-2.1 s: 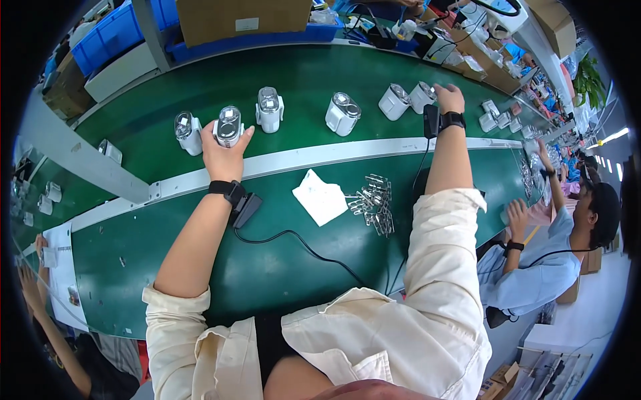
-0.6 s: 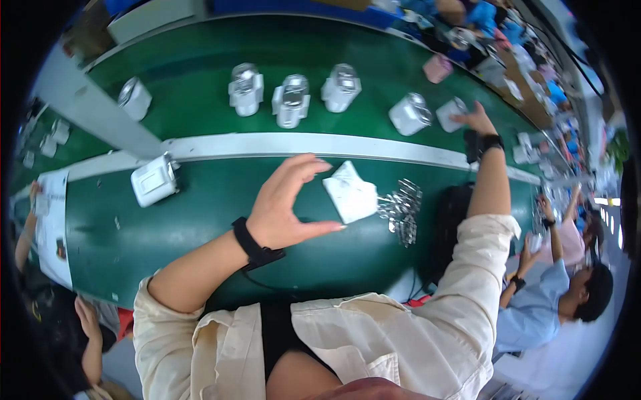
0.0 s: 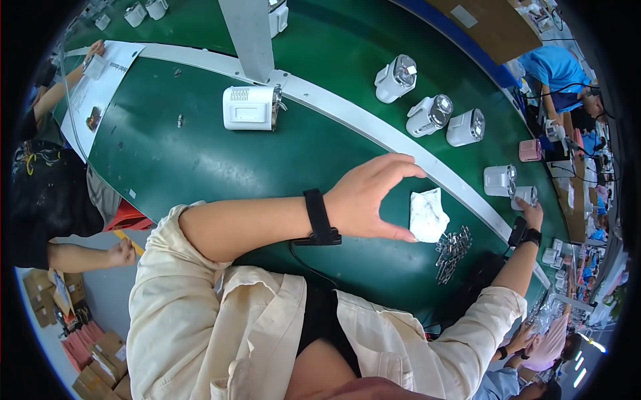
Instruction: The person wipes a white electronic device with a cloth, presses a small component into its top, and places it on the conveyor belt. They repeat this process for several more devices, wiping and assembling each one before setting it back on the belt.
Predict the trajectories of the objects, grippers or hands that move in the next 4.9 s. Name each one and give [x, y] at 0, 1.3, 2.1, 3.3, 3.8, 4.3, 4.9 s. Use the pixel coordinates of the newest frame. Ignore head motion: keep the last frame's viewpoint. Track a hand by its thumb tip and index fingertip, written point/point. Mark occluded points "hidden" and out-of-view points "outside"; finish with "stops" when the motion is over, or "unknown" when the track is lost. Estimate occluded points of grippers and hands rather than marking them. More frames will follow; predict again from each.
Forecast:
white device with chrome top: [524, 197] [345, 207] [351, 207] [344, 220] [347, 219] [383, 92] [474, 144]
white device with chrome top: [396, 78] [396, 78] [396, 78] [396, 78] [396, 78] [396, 78] [447, 123]
left hand: [405, 236]/[424, 174] [349, 214]/[344, 144] [352, 214]/[351, 155] [345, 218]/[348, 156] [350, 221]/[347, 152] [353, 193]/[308, 114] [357, 197]/[322, 121]
right hand: [518, 198]/[524, 199] [368, 238]/[389, 216] [376, 214]/[382, 199] [367, 223]/[347, 181] [366, 214]/[348, 178] [390, 69]/[389, 66] [442, 116]/[477, 108]

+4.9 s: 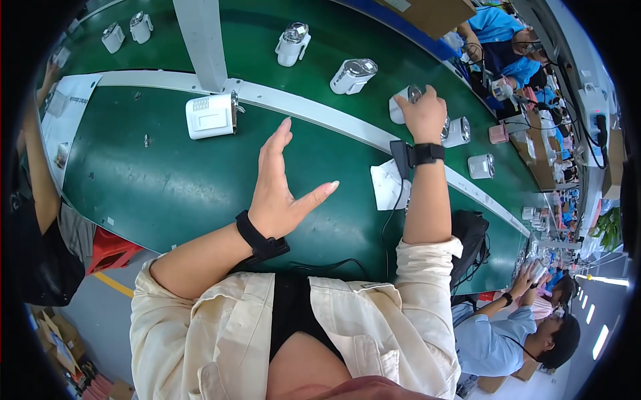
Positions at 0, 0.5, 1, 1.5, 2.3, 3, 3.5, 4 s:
white device with chrome top: [405, 104] [335, 200] [331, 184] [323, 188] [332, 195] [407, 99] stops
white device with chrome top: [292, 44] [292, 44] [292, 44] [292, 44] [292, 44] [292, 44] [351, 61] [334, 192]
left hand: [330, 188]/[285, 121] [340, 240]/[338, 150] [319, 190]/[308, 134] [325, 198]/[309, 139] [326, 207]/[315, 146] [332, 197]/[302, 123] [323, 187]/[285, 119] [338, 230]/[316, 131]
right hand: [398, 98]/[431, 86] [332, 245]/[327, 180] [338, 204]/[349, 185] [342, 194]/[348, 171] [341, 188]/[318, 155] [447, 109]/[442, 104] [336, 66]/[364, 49] [361, 216]/[348, 149]

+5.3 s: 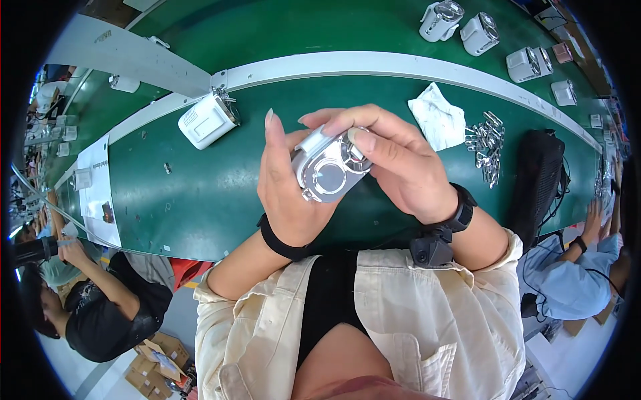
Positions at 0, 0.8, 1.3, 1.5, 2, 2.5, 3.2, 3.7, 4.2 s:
white device with chrome top: [208, 120] [208, 120] [208, 120] [208, 120] [208, 120] [210, 118] [297, 139] [355, 167] [373, 190]
white device with chrome top: [330, 163] [335, 164] [337, 170] [332, 165] [335, 159] [377, 7] [396, 9] stops
left hand: [353, 161]/[271, 112] [346, 162]/[268, 112] [343, 159]/[268, 117] [343, 162]/[264, 113] [350, 159]/[271, 104] [244, 120]/[175, 92] [322, 136]/[251, 118] [379, 164]/[328, 140] [393, 246]/[382, 142]
right hand: [354, 137]/[328, 129] [364, 135]/[323, 125] [362, 153]/[327, 137] [356, 147]/[321, 132] [357, 131]/[321, 123] outside [379, 141]/[377, 126] [369, 216]/[378, 178] [398, 206]/[392, 182]

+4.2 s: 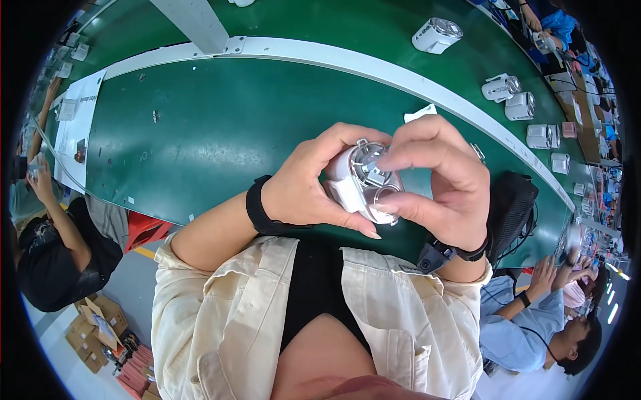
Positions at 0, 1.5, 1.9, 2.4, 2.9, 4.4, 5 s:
white device with chrome top: [363, 180] [311, 112] [315, 115] [325, 118] [345, 115] [384, 127] [393, 138]
left hand: [369, 239]/[381, 139] [320, 125]/[296, 71] [347, 164]/[295, 83] [346, 178]/[284, 88] [336, 165]/[282, 85] [352, 162]/[322, 93] [353, 183]/[323, 98]
right hand: [387, 197]/[389, 172] [392, 144]/[388, 120] [378, 142]/[377, 142] [373, 146]/[374, 148] [370, 150]/[370, 147] [389, 144]/[392, 125] [372, 139]/[346, 102]

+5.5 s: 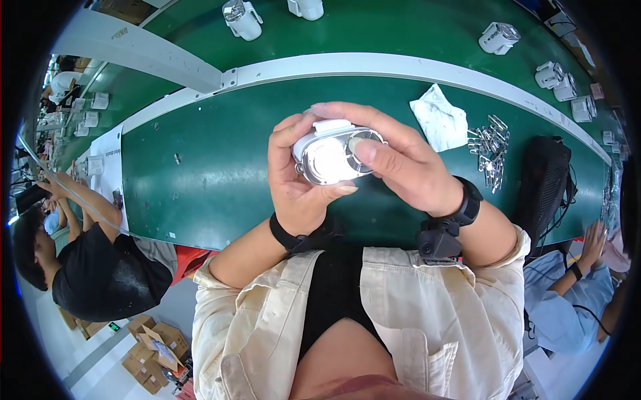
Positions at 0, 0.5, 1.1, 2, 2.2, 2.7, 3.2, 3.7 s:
white device with chrome top: [337, 153] [363, 50] [410, 6] stops
white device with chrome top: [306, 7] [306, 7] outside [321, 156] [323, 158] [327, 157] [322, 158] [326, 173]
left hand: [352, 191]/[303, 116] [335, 149]/[288, 97] [339, 137]/[294, 90] [357, 148]/[277, 94] [365, 159]/[289, 92] [365, 161]/[306, 90] [364, 161]/[305, 89] [368, 166]/[317, 96]
right hand: [361, 143]/[321, 110] [384, 36]/[370, 28] outside [360, 157]/[365, 133] [365, 152]/[367, 135] [373, 134]/[369, 124] [362, 129]/[349, 104] [368, 147]/[342, 124]

